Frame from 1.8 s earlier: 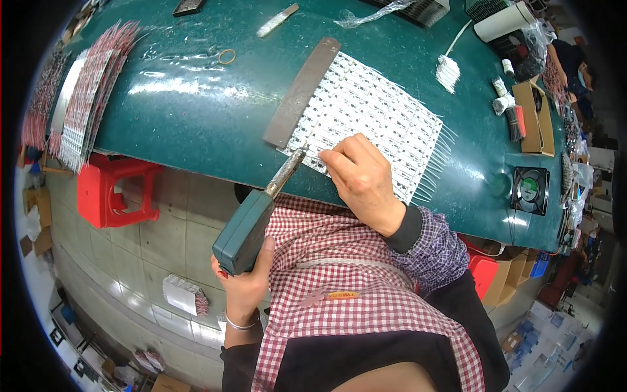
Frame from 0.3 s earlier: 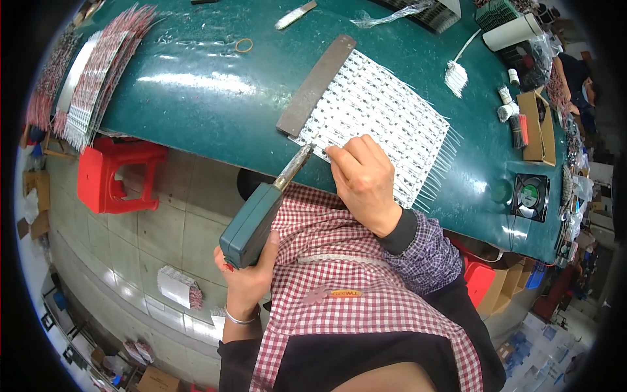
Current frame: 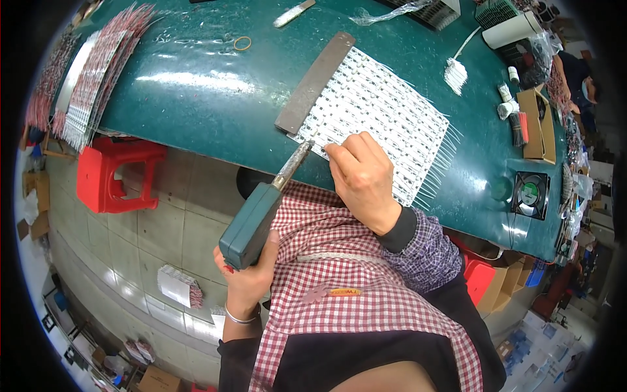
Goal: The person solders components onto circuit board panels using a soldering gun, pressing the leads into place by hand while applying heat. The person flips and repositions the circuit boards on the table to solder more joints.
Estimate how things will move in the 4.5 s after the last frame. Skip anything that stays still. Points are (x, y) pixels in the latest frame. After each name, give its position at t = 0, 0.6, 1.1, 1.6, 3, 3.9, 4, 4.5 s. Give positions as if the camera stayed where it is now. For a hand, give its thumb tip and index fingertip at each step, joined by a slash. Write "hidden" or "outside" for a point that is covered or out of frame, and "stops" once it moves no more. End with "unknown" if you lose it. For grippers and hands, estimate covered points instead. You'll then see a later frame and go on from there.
green soldering gun: (256, 217) (245, 220) (252, 220) (255, 218) (142, 173) (135, 184) (132, 184) (126, 204)
white circuit board panel with wire leads: (371, 122) (371, 122) (371, 122) (371, 122) (371, 122) (371, 122) (371, 122) (348, 124)
flat brown metal bar: (315, 82) (315, 82) (315, 82) (315, 82) (315, 82) (303, 87) (298, 86) (277, 63)
left hand: (276, 237)/(267, 234) (262, 236)/(253, 221) (272, 238)/(263, 234) (275, 238)/(264, 232) (171, 180)/(166, 166) (162, 195)/(160, 181) (158, 194)/(156, 181) (148, 213)/(146, 198)
right hand: (334, 155)/(329, 149) (352, 160)/(350, 154) (331, 156)/(329, 153) (331, 156)/(329, 152) (454, 91)/(455, 89) (319, 87)/(291, 84) (315, 87)/(290, 84) (331, 101)/(315, 81)

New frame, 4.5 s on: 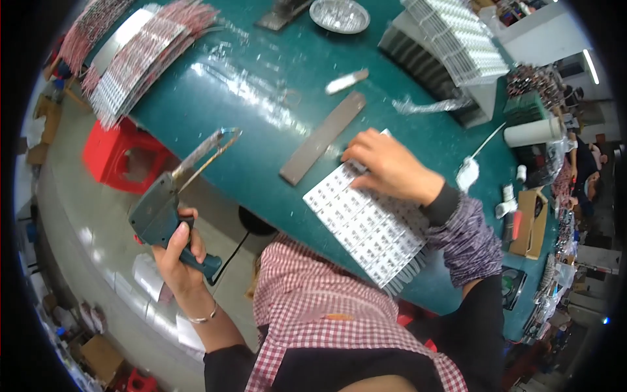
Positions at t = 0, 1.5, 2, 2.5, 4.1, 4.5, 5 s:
green soldering gun: (159, 208) (115, 288) (122, 253) (141, 215) (248, 184) (236, 187) (240, 188)
white circuit board panel with wire leads: (366, 216) (228, 110) (214, 116) stops
white circuit board panel: (458, 31) (458, 31) (458, 31) (457, 30) (353, 199) (342, 185) (344, 186)
left hand: (180, 225)/(178, 208) (125, 282)/(121, 270) (135, 253)/(135, 239) (160, 224)/(159, 206) (269, 204)/(266, 182) (255, 205)/(258, 186) (261, 205)/(262, 184)
right hand: (357, 176)/(350, 158) (233, 146)/(234, 127) (428, 73)/(441, 55) (464, 71)/(463, 48) (418, 196)/(422, 195) (416, 199)/(422, 177) (416, 204)/(422, 203)

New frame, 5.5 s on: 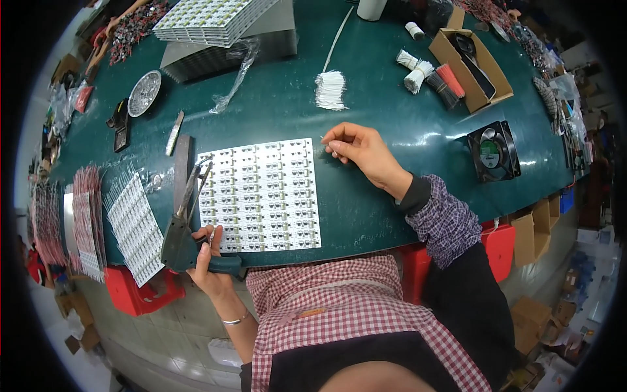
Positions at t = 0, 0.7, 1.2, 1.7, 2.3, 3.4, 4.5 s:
green soldering gun: (180, 241) (173, 247) (192, 234) (177, 217) (178, 173) (179, 235) (242, 213)
white circuit board panel: (259, 196) (254, 202) (250, 196) (256, 191) (247, 192) stops
small bunch of short white wires: hidden hidden hidden hidden hidden (326, 132) (309, 145)
left hand: (205, 247)/(190, 230) (195, 249)/(180, 236) (221, 241)/(195, 215) (199, 229)/(194, 208) (200, 215)/(193, 197) (208, 247)/(181, 215) (264, 230)/(248, 210)
right hand: (329, 146)/(323, 143) (332, 112)/(332, 104) (333, 107)/(335, 104) (328, 106)/(326, 101) (320, 126)/(322, 127) (342, 140)/(346, 134) (321, 150)/(310, 142)

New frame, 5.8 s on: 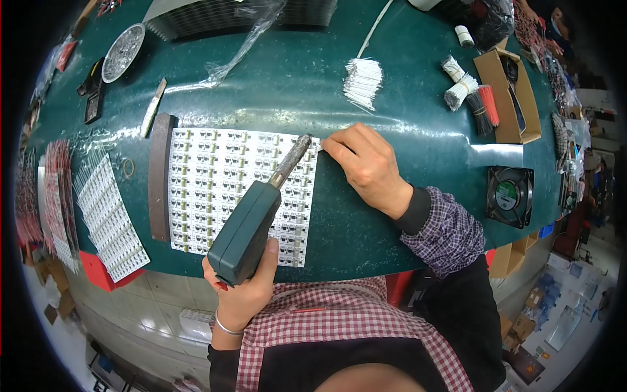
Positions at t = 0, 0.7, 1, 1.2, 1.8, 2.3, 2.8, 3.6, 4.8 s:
green soldering gun: (249, 225) (266, 219) (249, 227) (250, 228) (257, 226) (262, 228) (253, 236) (261, 234) (253, 240)
small bunch of short white wires: (321, 146) (321, 146) (321, 146) (321, 146) (320, 151) (320, 151) (321, 159) (319, 157) (321, 163)
right hand: (340, 153)/(328, 142) (338, 153)/(327, 142) (337, 152)/(328, 141) (337, 152)/(329, 142) (337, 156)/(329, 148) (335, 157)/(327, 147) (339, 165)/(328, 155) (335, 164)/(325, 154) (338, 169)/(328, 161)

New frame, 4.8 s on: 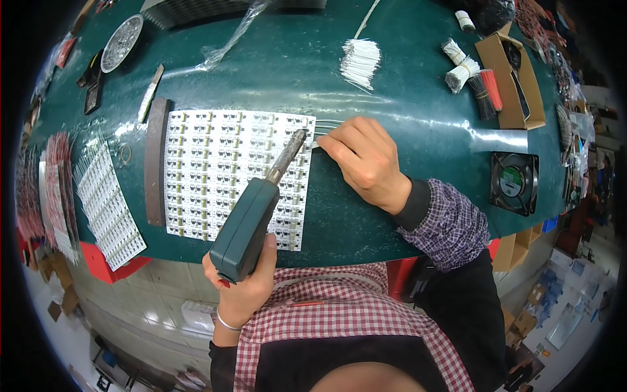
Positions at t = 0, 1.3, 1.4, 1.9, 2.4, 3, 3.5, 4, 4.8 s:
green soldering gun: (248, 222) (247, 227) (246, 228) (250, 228) (257, 229) (245, 235) (251, 234) (253, 234) (251, 242)
small bunch of short white wires: (317, 143) (315, 143) (315, 145) (316, 150) (314, 149) (316, 151) (315, 155) (314, 155) (314, 160)
left hand: (273, 237)/(263, 233) (271, 242)/(260, 237) (270, 243)/(260, 238) (271, 243)/(264, 242) (272, 242)/(266, 240) (269, 249)/(261, 244) (273, 251)/(261, 246) (272, 250)/(264, 246) (272, 257)/(262, 251)
right hand: (336, 150)/(325, 141) (333, 148)/(321, 140) (332, 149)/(322, 142) (333, 154)/(322, 148) (331, 153)/(320, 146) (333, 154)/(322, 148) (330, 159)/(322, 153) (330, 157)/(321, 153) (328, 163)/(322, 159)

